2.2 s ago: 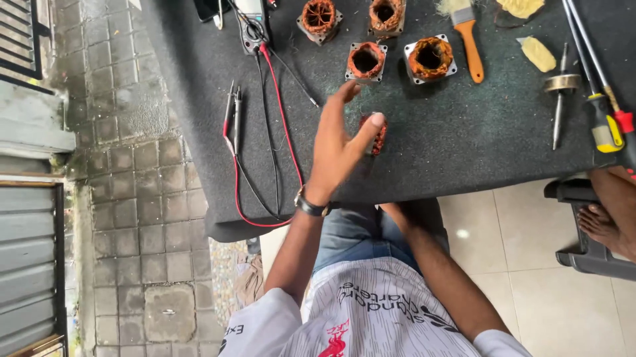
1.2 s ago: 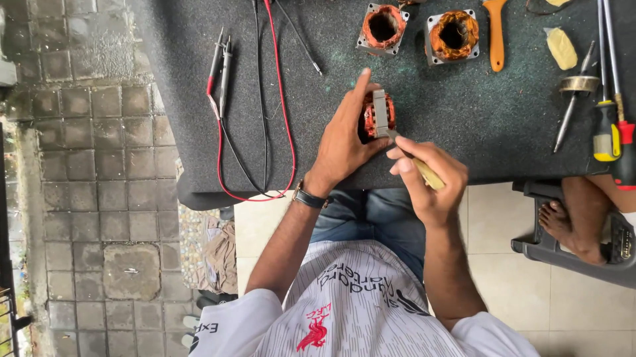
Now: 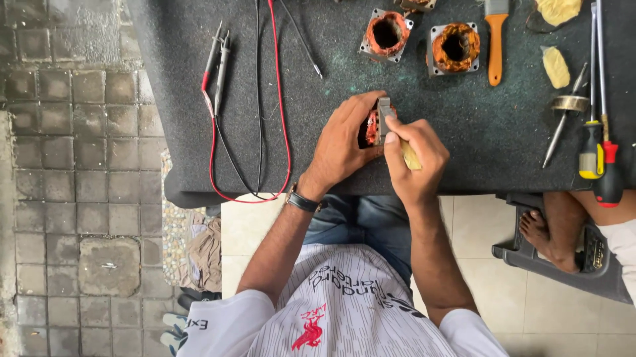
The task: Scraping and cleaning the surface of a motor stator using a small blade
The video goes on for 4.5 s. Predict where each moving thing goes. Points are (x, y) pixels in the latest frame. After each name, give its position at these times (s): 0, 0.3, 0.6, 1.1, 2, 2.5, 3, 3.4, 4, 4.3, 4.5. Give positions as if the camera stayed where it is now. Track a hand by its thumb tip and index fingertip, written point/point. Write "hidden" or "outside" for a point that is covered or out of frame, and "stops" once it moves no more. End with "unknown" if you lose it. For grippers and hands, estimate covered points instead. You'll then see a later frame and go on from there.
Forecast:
small blade with yellow taped handle: (404, 147) (406, 144) (405, 155) (403, 165) (402, 149) (402, 164) (403, 150) (401, 150) (402, 153) (405, 152) (403, 160)
right hand: (390, 134)/(386, 125) (392, 134)/(388, 125) (390, 140)/(387, 130) (389, 150)/(383, 144) (390, 135)/(385, 130) (389, 146)/(384, 141) (391, 136)/(385, 132) (390, 136)/(384, 131) (389, 140)/(382, 134) stops

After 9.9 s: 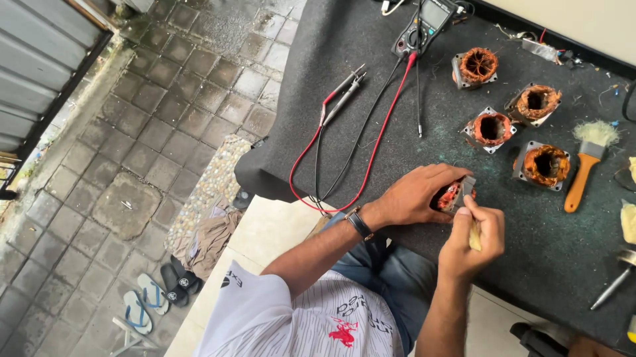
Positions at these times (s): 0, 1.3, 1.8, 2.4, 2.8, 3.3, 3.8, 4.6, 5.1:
copper-wound motor stator: (458, 195) (457, 196) (455, 198) (458, 195) (459, 197) (459, 197) (458, 196) (463, 191) (474, 197)
small blade with yellow taped handle: (474, 224) (464, 241) (463, 240) (465, 235) (467, 240) (469, 239) (476, 222) (481, 232) (489, 240)
left hand: (459, 222)/(470, 176) (454, 227)/(470, 174) (451, 226)/(469, 177) (453, 228)/(475, 175) (453, 225)/(476, 175) (460, 223)/(471, 178) (457, 222)/(470, 176) (455, 213)/(480, 176) (469, 214)/(490, 180)
right hand: (465, 214)/(463, 206) (454, 220)/(455, 216) (456, 220)/(456, 215) (458, 218)/(457, 212) (460, 220)/(459, 215) (465, 222)/(463, 217) (468, 208)/(465, 203) (475, 215)/(474, 211) (487, 228)/(489, 218)

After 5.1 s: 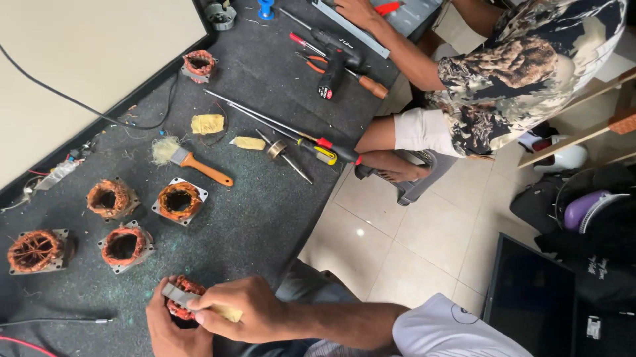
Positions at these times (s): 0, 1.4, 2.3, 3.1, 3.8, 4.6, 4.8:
small blade with yellow taped handle: (216, 308) (214, 308) (225, 311) (224, 308) (228, 315) (232, 321) (210, 307)
left hand: (200, 302)/(165, 279) (216, 304)/(163, 287) stops
right hand: (200, 314)/(192, 305) (200, 314)/(193, 307) (206, 314)/(198, 310) (205, 314)/(196, 309) (210, 317)/(201, 312) (213, 323)/(206, 318) (196, 314)/(189, 310)

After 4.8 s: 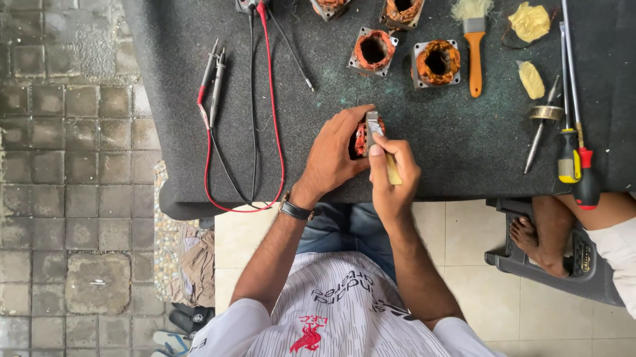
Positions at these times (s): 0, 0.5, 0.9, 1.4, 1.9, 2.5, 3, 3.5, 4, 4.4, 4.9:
small blade with yellow taped handle: (389, 159) (389, 176) (390, 177) (390, 180) (388, 160) (391, 179) (391, 174) (390, 155) (389, 156) (389, 154) (393, 168)
right hand: (377, 151)/(373, 143) (377, 164)/(373, 154) (379, 164)/(377, 158) (379, 163)/(377, 157) (377, 150)/(374, 144) (377, 165)/(375, 161) (377, 159)/(376, 155) (378, 147)/(377, 142) (377, 149)/(376, 143) (375, 148)/(375, 139) (377, 157)/(377, 151)

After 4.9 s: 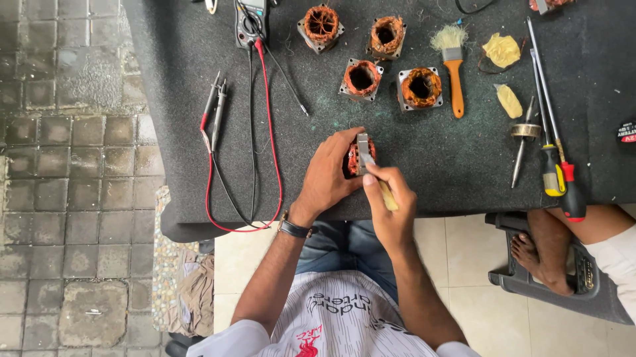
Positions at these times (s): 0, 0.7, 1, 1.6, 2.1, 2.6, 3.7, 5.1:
small blade with yellow taped handle: (383, 185) (380, 177) (381, 190) (377, 178) (381, 197) (402, 170) (411, 171) (402, 171)
right hand: (368, 176)/(367, 170) (366, 170)/(365, 163) (368, 178)/(367, 173) (366, 171)/(366, 166) (369, 183)/(369, 178) (393, 159)/(390, 150) (403, 161)/(400, 154) (392, 162)/(390, 156)

